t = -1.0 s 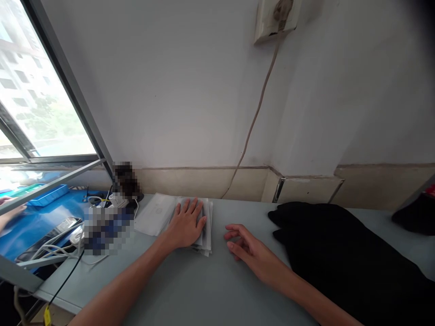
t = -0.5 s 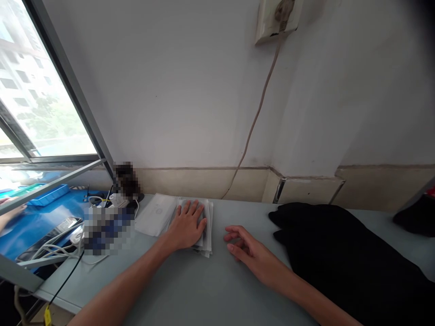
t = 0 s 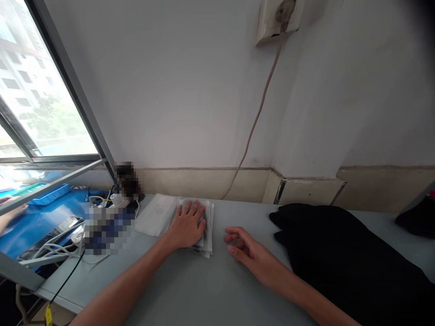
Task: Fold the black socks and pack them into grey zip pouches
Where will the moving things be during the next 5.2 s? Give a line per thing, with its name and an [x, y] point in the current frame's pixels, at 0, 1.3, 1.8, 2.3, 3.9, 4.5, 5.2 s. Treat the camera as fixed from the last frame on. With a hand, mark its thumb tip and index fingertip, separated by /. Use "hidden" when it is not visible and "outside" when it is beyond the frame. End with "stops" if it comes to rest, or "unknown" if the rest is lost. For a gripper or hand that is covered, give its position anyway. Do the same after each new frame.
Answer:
black sock: [345, 255] [345, 255] [345, 255] [356, 272] [324, 285] [254, 241] [255, 258]
right hand: [229, 244]/[224, 235] [248, 232]/[242, 226] [312, 219]/[318, 220] [319, 211]/[320, 212] unknown

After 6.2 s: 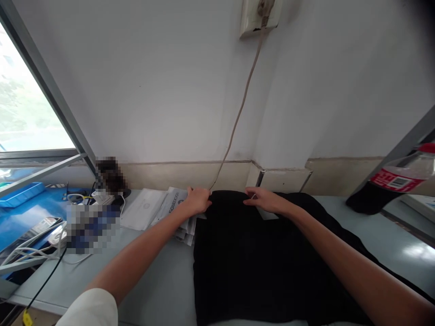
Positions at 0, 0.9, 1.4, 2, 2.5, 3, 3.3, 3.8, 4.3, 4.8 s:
black sock: [241, 258] [241, 261] [239, 246] [229, 239] [243, 265] [253, 253] [246, 238] [244, 239] [242, 237] [248, 245]
frosted grey ROCKBROS zip pouch: [141, 208] [141, 208] [141, 208] [141, 208] [141, 208] [141, 210] [143, 201] [132, 214] [141, 204] [196, 239]
left hand: [211, 201]/[209, 199] [240, 313]/[236, 273] [222, 225]/[223, 228] [225, 253]/[215, 233] [176, 195]/[176, 200] [154, 205]/[152, 209] [150, 196]/[149, 200] [148, 210]/[148, 209] [144, 187]/[145, 188] [211, 211]/[207, 213]
right hand: [241, 201]/[248, 202] [245, 246]/[235, 235] [253, 235]/[250, 240] [232, 238]/[222, 219] [222, 248]/[226, 232] [234, 224]/[235, 226] [233, 211]/[231, 212] [231, 212]/[233, 214] [230, 208]/[226, 211] [233, 210]/[226, 197]

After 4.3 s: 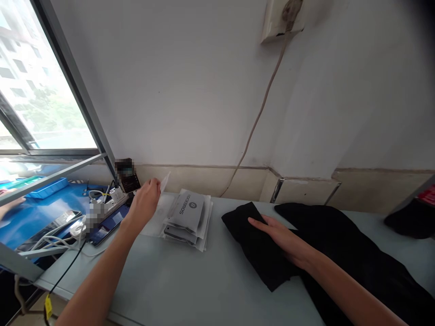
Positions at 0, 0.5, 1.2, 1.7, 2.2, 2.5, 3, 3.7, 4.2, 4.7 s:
black sock: [260, 247] [268, 258] [271, 263] [266, 261] [269, 258] [274, 261] [280, 279] [262, 224] [250, 204] [249, 208]
frosted grey ROCKBROS zip pouch: [156, 204] [213, 245] [219, 209] [231, 211] [249, 212] [247, 219] [252, 236] [222, 210] [218, 202] [227, 213]
left hand: [159, 188]/[160, 189] [227, 217]/[223, 219] [236, 214]/[235, 219] [248, 219]/[247, 224] [250, 210]/[257, 200] [238, 214]/[225, 192] [249, 238]/[243, 216] [220, 204]/[215, 198] [213, 199]/[205, 192] [223, 209]/[214, 200]
right hand: [247, 216]/[241, 218] [253, 218]/[243, 204] [246, 220]/[239, 211] [249, 220]/[250, 226] [253, 216]/[252, 210] [254, 211]/[253, 205] [245, 226]/[241, 220] [260, 211]/[257, 208] [268, 202]/[245, 210] [260, 207]/[253, 205]

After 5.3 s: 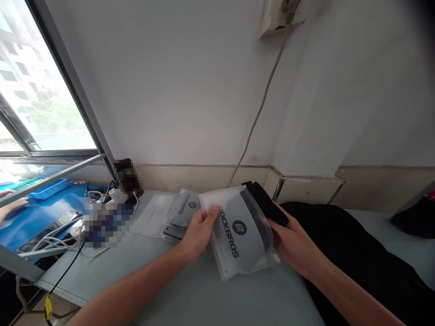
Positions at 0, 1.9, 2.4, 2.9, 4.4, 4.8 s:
black sock: [251, 225] [244, 252] [253, 253] [251, 255] [248, 249] [242, 236]
frosted grey ROCKBROS zip pouch: [238, 233] [244, 252] [254, 253] [253, 255] [251, 248] [246, 237]
left hand: [218, 204]/[227, 214] [231, 215]/[233, 211] [252, 251]/[245, 227] [251, 248]/[248, 234] [251, 243]/[241, 227] [240, 226]/[238, 221]
right hand: [257, 212]/[254, 195] [243, 247]/[237, 233] [253, 234]/[249, 243] [248, 241]/[238, 242] [253, 223]/[270, 243] [256, 216]/[246, 210]

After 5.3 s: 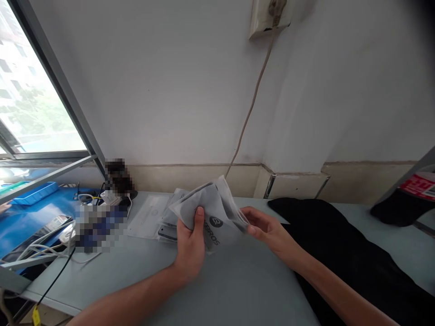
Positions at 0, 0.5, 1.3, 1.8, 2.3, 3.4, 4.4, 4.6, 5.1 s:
frosted grey ROCKBROS zip pouch: [212, 216] [247, 234] [255, 274] [260, 293] [253, 266] [253, 267] [224, 211] [225, 225] [245, 234]
right hand: [243, 225]/[231, 215] [259, 202]/[252, 202] [255, 244]/[278, 253] [251, 259]/[269, 263] [245, 223]/[250, 228] [245, 218]/[252, 228] unknown

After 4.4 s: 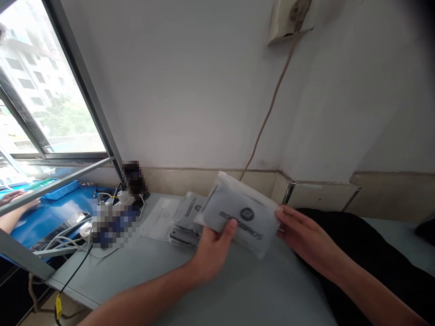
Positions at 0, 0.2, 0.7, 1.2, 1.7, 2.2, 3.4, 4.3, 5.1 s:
frosted grey ROCKBROS zip pouch: [240, 217] [241, 232] [262, 243] [262, 251] [260, 253] [263, 255] [249, 251] [194, 215] [195, 221]
left hand: [234, 219]/[234, 215] [229, 212]/[230, 220] [247, 231]/[243, 230] unknown

